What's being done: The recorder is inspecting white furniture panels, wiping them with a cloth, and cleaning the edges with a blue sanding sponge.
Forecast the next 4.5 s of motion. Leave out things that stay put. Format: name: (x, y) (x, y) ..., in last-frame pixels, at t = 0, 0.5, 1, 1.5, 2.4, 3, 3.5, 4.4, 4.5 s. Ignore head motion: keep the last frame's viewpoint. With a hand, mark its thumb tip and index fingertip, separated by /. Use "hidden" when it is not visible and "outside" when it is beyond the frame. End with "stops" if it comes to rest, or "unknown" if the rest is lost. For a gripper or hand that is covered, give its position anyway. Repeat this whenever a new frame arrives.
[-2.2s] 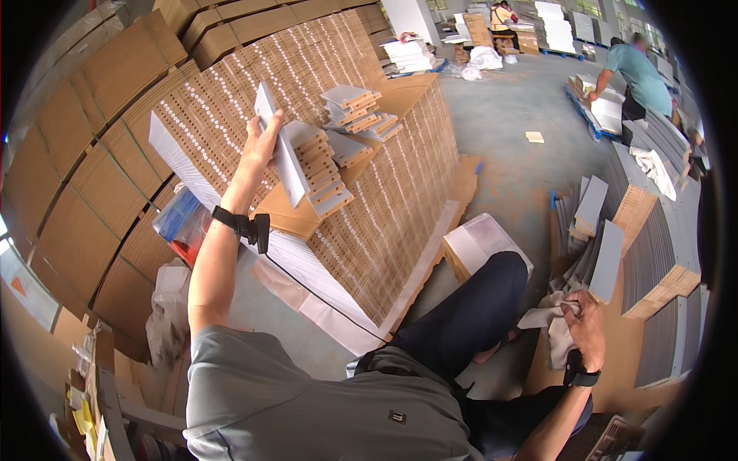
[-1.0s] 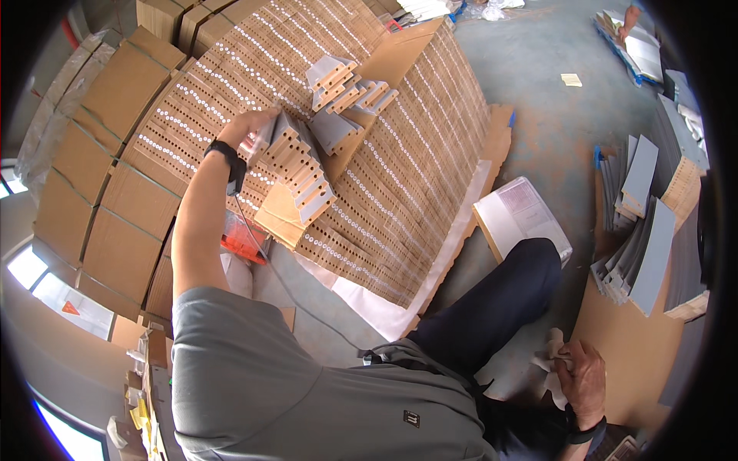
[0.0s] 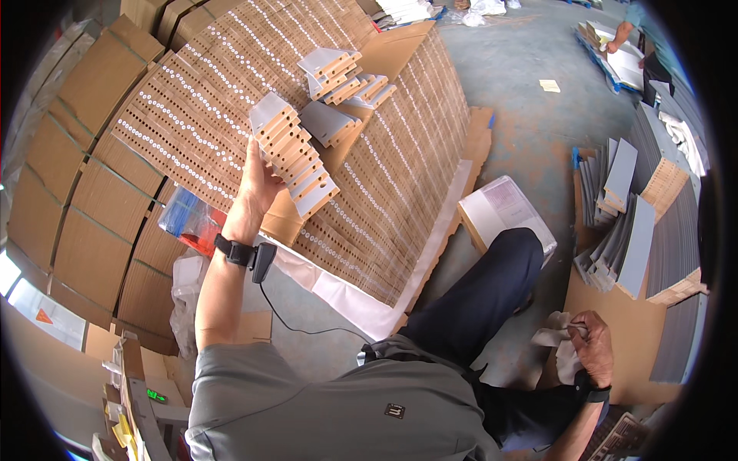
white furniture panel: (268, 109) (282, 94) (283, 96) hidden hidden hidden hidden hidden hidden
small stack of white panels: (293, 157) (314, 125) stops
white furniture panel: (638, 245) (638, 245) (638, 245) (638, 245) (625, 225) (627, 226) (632, 256) (610, 379) (609, 376)
off-white cloth: (560, 342) (562, 348) (560, 342) (563, 353) (600, 300) (607, 301) (578, 336) (646, 398) (646, 403)
left hand: (250, 138)/(279, 144) (270, 117)/(293, 132) (236, 126)/(255, 129) unknown
right hand: (574, 331)/(578, 325) (577, 339)/(581, 332) (574, 333)/(578, 325) (580, 342)/(584, 336) (605, 267)/(632, 273) (602, 264)/(634, 267) (594, 319)/(624, 317) unknown

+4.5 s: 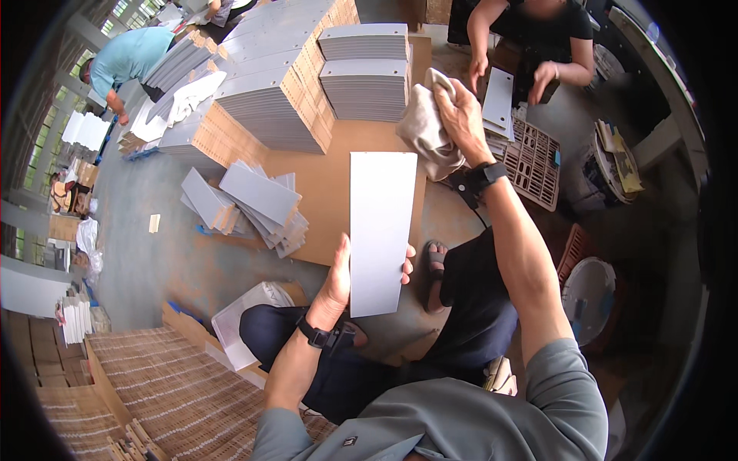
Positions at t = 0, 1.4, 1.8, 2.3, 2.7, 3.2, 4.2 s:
white furniture panel: (381, 232) (300, 205) (331, 215) (361, 247) (343, 240) (344, 241) (284, 223)
off-white cloth: (430, 124) (402, 190) (313, 226) (366, 152) (424, 122) (412, 90) (395, 239)
left hand: (335, 231)/(401, 234) (273, 206)/(297, 195) (320, 237)/(346, 221) (329, 221)/(384, 221) (303, 235)/(369, 222) (301, 230)/(368, 222) (245, 218)/(290, 197)
right hand: (435, 89)/(436, 84) (399, 196)/(403, 181) (323, 281)/(313, 252) (346, 142)/(358, 131) (407, 96)/(417, 93) (413, 95)/(420, 78) (374, 280)/(366, 266)

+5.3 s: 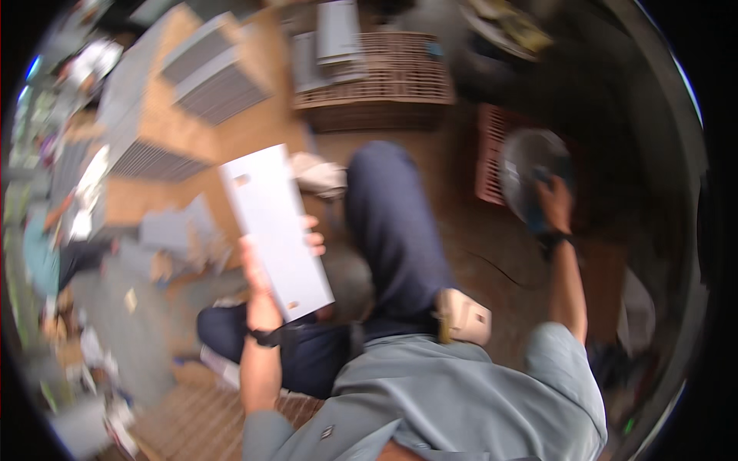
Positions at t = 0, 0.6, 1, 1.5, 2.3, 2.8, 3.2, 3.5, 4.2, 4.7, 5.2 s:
white furniture panel: (278, 232) (244, 257) (226, 261) (229, 260) (231, 261) (230, 261) (228, 257) (227, 260) (226, 255) (245, 253) (248, 255)
blue sanding sponge: (544, 176) (191, 123) (177, 174) (169, 175) (173, 170) (175, 149) (175, 178) (185, 164) (184, 176) (176, 169) (175, 185)
left hand: (237, 241)/(288, 212) (206, 273)/(267, 242) (195, 280)/(254, 246) (196, 280)/(257, 247) (197, 280)/(258, 246) (198, 280)/(256, 245) (197, 274)/(251, 236) (194, 279)/(250, 241) (188, 255)/(225, 222) (235, 245)/(226, 234) (239, 249)/(231, 237)
right hand: (537, 182)/(545, 176) (278, 100)/(270, 71) (233, 167)/(226, 138) (222, 167)/(218, 140) (223, 159)/(222, 133) (234, 143)/(233, 120) (224, 178)/(225, 157) (232, 163)/(238, 144) (238, 141)/(243, 125) (234, 134)/(233, 116) (226, 162)/(223, 138)

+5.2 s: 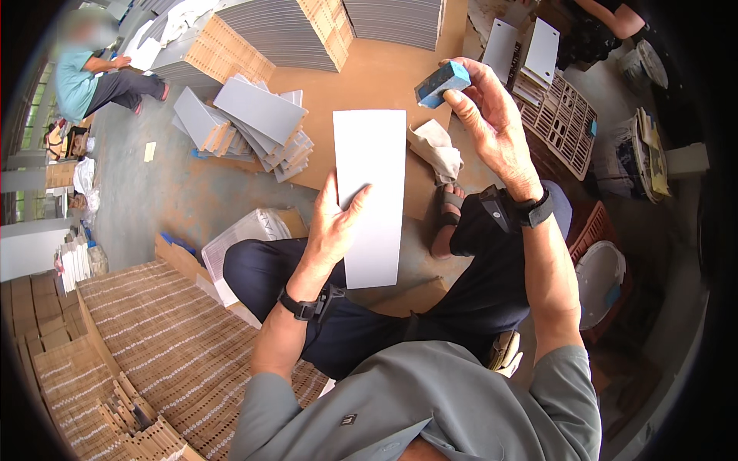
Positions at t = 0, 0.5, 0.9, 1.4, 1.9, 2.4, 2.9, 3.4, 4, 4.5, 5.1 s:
white furniture panel: (371, 198) (372, 199) (372, 199) (392, 211) (399, 214) (398, 214) (395, 212) (392, 209) (390, 209) (356, 198) (337, 188)
blue sanding sponge: (442, 84) (433, 90) (434, 88) (420, 86) (392, 103) (396, 95) (400, 95) (415, 72) (415, 72) (553, 151) (624, 226)
left hand: (369, 187)/(359, 165) (370, 190)/(362, 167) (371, 190)/(363, 166) (393, 205)/(383, 177) (405, 210)/(394, 181) (406, 209)/(395, 179) (402, 206)/(391, 177) (397, 203)/(387, 176) (387, 193)/(381, 173) (340, 166)/(342, 156) (321, 157)/(328, 157)
right hand: (447, 98)/(449, 70) (438, 106)/(439, 77) (438, 104)/(441, 75) (424, 102)/(423, 68) (401, 120)/(390, 80) (402, 114)/(398, 77) (411, 121)/(415, 86) (424, 98)/(432, 76) (426, 95)/(439, 72) (435, 85)/(447, 73) (617, 241)/(623, 234)

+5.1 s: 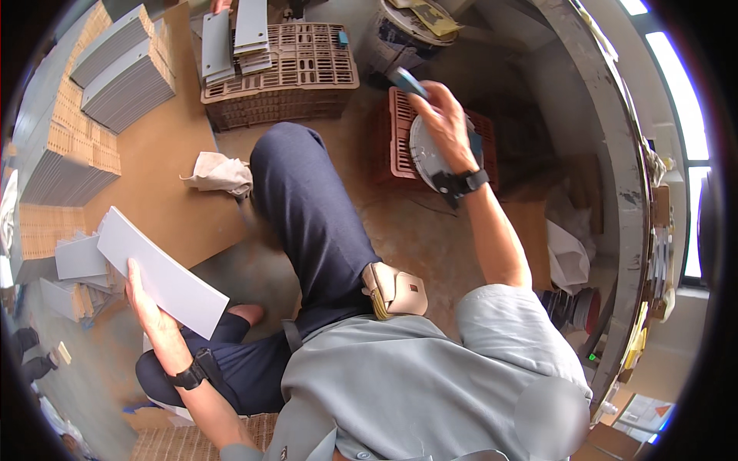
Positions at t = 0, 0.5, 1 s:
white furniture panel: (160, 274) (168, 274) (141, 272)
blue sanding sponge: (409, 84) (459, 140) hidden
left hand: (129, 262)/(140, 256) (137, 269)/(147, 262) (116, 279)/(117, 257)
right hand: (412, 102)/(416, 92) (453, 159)/(458, 156) (331, 68)/(319, 58)

